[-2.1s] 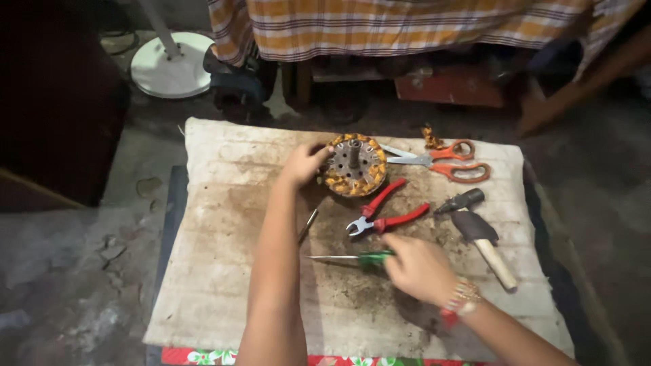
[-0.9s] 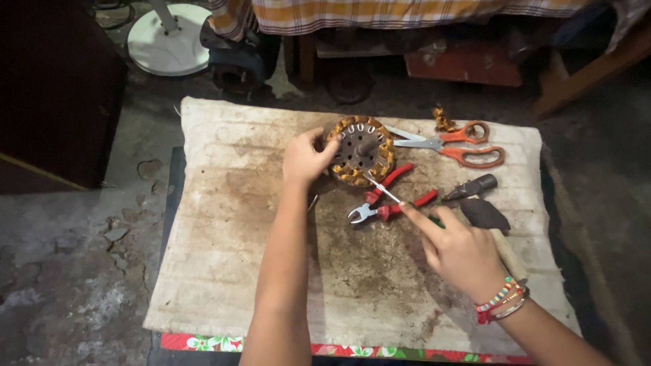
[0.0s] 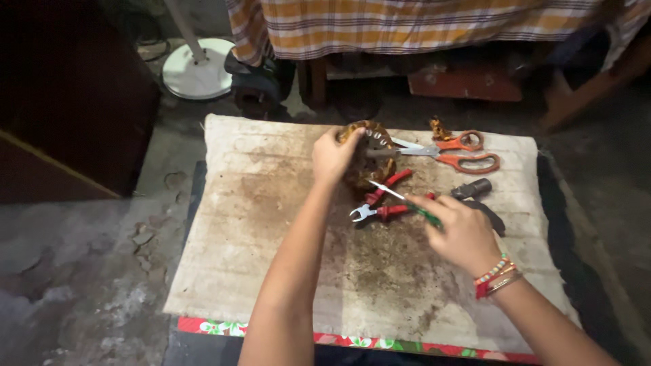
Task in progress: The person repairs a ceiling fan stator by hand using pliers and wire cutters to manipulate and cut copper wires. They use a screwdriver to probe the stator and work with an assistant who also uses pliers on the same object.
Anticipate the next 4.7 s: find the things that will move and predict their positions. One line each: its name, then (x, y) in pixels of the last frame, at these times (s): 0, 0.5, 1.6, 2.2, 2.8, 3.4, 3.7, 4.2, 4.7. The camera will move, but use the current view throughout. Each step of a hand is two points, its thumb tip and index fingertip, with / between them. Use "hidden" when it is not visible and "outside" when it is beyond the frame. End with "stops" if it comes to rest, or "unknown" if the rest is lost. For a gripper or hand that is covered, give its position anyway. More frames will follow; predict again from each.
round fan stator with copper windings: (366, 155) (343, 137) (345, 134) (346, 134) (346, 134) (341, 128) stops
green-handled screwdriver: (408, 202) (405, 166) (369, 169) (381, 182) (390, 175) (382, 174) (384, 172) (373, 172) (382, 165)
left hand: (362, 128)/(345, 130) (321, 121)/(315, 127) (320, 122)/(317, 120) (321, 123)/(318, 123) (322, 123)/(318, 123) (316, 124)/(314, 131) stops
right hand: (427, 223)/(409, 196) (422, 182)/(408, 159) (376, 189)/(369, 169) (375, 187)/(390, 157) (387, 180)/(396, 171) (386, 173)/(389, 181) (379, 181)/(392, 178) (373, 179)/(381, 183) (376, 171)/(385, 174)

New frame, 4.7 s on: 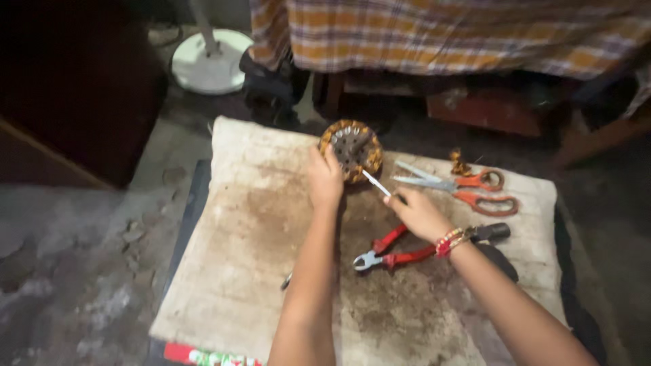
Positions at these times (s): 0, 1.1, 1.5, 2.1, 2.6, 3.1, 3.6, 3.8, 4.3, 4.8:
round fan stator with copper windings: (351, 151) (350, 154) (347, 154) (347, 155) (347, 158) (353, 173) stops
green-handled screwdriver: (392, 196) (440, 219) (436, 220) (434, 222) stops
left hand: (329, 148)/(323, 149) (332, 153)/(320, 144) (330, 155)/(320, 147) (331, 155)/(320, 147) (332, 158)/(323, 146) (332, 166)/(334, 159) (332, 165)/(336, 159) (331, 165)/(333, 159) (322, 159)/(325, 155) (333, 174)/(331, 157)
right hand: (386, 203)/(395, 207) (449, 239)/(448, 223) (446, 239)/(442, 225) (442, 241)/(442, 226) (417, 256)/(422, 235) (412, 261)/(421, 245) (409, 269)/(417, 235) (409, 268)/(419, 233) (402, 273)/(421, 235) (402, 274)/(419, 240)

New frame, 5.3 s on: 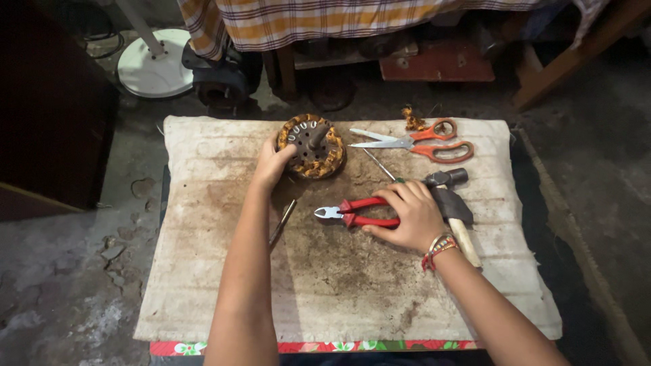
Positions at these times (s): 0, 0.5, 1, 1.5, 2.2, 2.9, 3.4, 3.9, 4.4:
red-handled cutting pliers: (357, 212) (357, 212) (356, 212) (362, 203) (365, 191) (357, 189) (344, 190) (349, 192) (398, 183)
right hand: (366, 231)/(379, 196) (365, 229)/(378, 194) (364, 231)/(378, 196) (369, 218)/(385, 194) (367, 205)/(373, 207) (382, 195)/(371, 198) (366, 197)/(343, 199) (370, 201)/(362, 206) (425, 190)/(428, 175)

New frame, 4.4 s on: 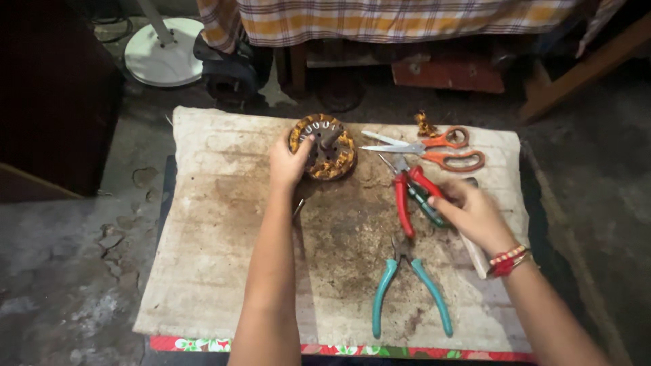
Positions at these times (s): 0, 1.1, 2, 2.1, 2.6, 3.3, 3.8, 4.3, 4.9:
teal-handled wire cutters: (406, 278) (404, 272) (405, 265) (414, 270) (412, 270) (412, 270) (412, 270) (403, 273) (386, 243)
left hand: (311, 137)/(299, 129) (314, 139)/(301, 130) (309, 139)/(298, 130) (308, 139)/(299, 133) (309, 137)/(300, 129) (305, 134)/(292, 124) (302, 135)/(282, 128) (304, 135)/(294, 126) (304, 136)/(295, 129)
right hand: (437, 198)/(439, 183) (382, 298)/(416, 241) (374, 286)/(372, 275) (363, 299)/(367, 287) (365, 312)/(377, 293) outside/(362, 329) outside/(374, 308) (385, 314)/(401, 265) (389, 253)/(371, 246)

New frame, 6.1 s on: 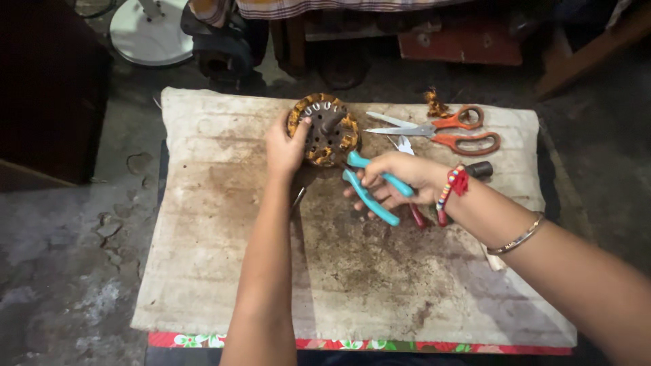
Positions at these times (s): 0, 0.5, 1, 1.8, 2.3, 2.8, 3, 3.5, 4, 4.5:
teal-handled wire cutters: (364, 178) (367, 185) (361, 190) (356, 207) (382, 141) (363, 132) (361, 131) (365, 130) (374, 144) (369, 136)
right hand: (364, 178)/(355, 183) (350, 192)/(354, 198) (353, 207)/(358, 205) (361, 219)/(342, 204) (393, 165)/(389, 144) (373, 148)/(371, 123) (369, 145)/(369, 123) (368, 136)/(360, 124) (391, 155)/(385, 140) (383, 137)/(381, 128)

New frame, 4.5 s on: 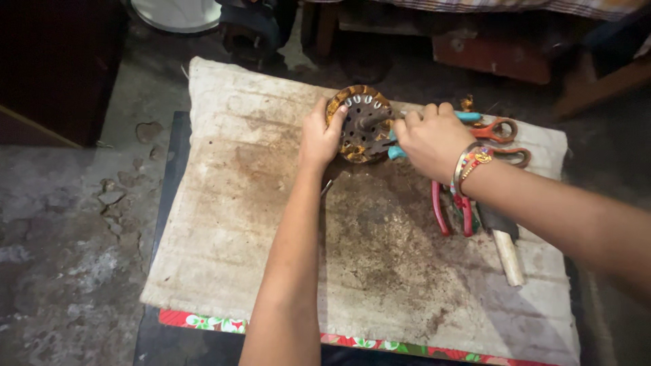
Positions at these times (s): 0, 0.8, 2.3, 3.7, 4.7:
teal-handled wire cutters: (404, 140) (413, 159) (405, 133) (407, 129) (408, 148)
right hand: (418, 144)/(417, 134) (427, 183)/(420, 165) (421, 147)/(423, 138) (427, 132)/(419, 118) (429, 170)/(423, 138)

